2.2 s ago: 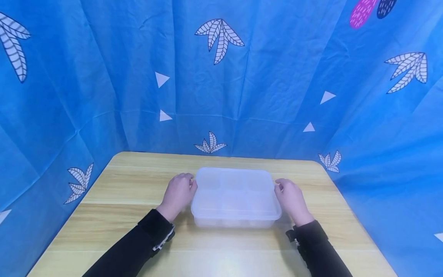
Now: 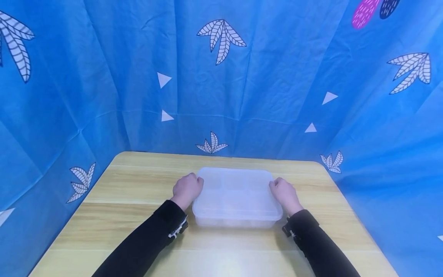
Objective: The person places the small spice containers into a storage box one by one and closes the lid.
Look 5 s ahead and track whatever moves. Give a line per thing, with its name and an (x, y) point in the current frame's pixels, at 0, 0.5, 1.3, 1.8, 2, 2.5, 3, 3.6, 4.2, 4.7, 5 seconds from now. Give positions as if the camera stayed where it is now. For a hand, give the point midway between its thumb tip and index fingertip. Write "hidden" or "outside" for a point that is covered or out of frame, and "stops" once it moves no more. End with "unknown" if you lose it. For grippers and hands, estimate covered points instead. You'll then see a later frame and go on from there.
left hand: (192, 182) (191, 179) (194, 183) (194, 183) (195, 182) (194, 184) (194, 183) (193, 184) (192, 199) (193, 206) (193, 205)
right hand: (269, 185) (270, 183) (270, 181) (269, 181) (269, 181) (269, 181) (269, 181) (269, 181) (267, 174) (260, 172) (261, 172)

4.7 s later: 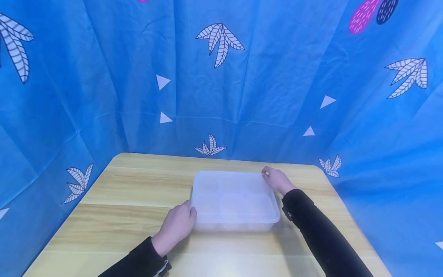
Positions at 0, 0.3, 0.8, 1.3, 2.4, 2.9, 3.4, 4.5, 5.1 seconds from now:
left hand: (189, 208) (189, 208) (185, 203) (184, 194) (196, 173) (201, 167) (204, 166) (202, 169) (200, 186)
right hand: (258, 174) (259, 175) (263, 178) (270, 184) (270, 210) (265, 219) (260, 225) (257, 216) (253, 195)

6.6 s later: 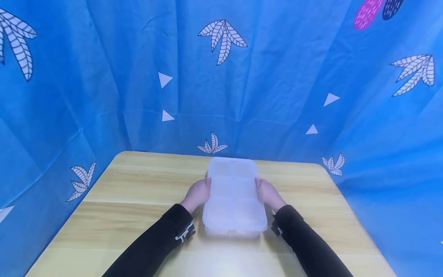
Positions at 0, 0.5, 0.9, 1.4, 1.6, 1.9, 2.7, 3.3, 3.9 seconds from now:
left hand: (206, 181) (205, 183) (204, 184) (203, 187) (203, 192) (202, 202) (203, 222) (204, 218) (196, 212)
right hand: (252, 182) (251, 182) (251, 182) (253, 181) (254, 182) (254, 179) (249, 163) (250, 163) (260, 170)

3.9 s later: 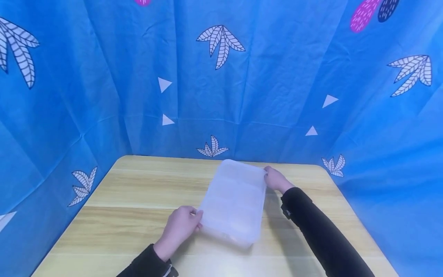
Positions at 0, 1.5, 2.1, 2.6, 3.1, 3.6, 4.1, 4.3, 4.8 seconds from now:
left hand: (197, 215) (195, 184) (195, 177) (195, 178) (193, 198) (193, 199) (192, 196) (192, 196) (188, 195)
right hand: (260, 172) (280, 201) (279, 210) (278, 210) (274, 197) stops

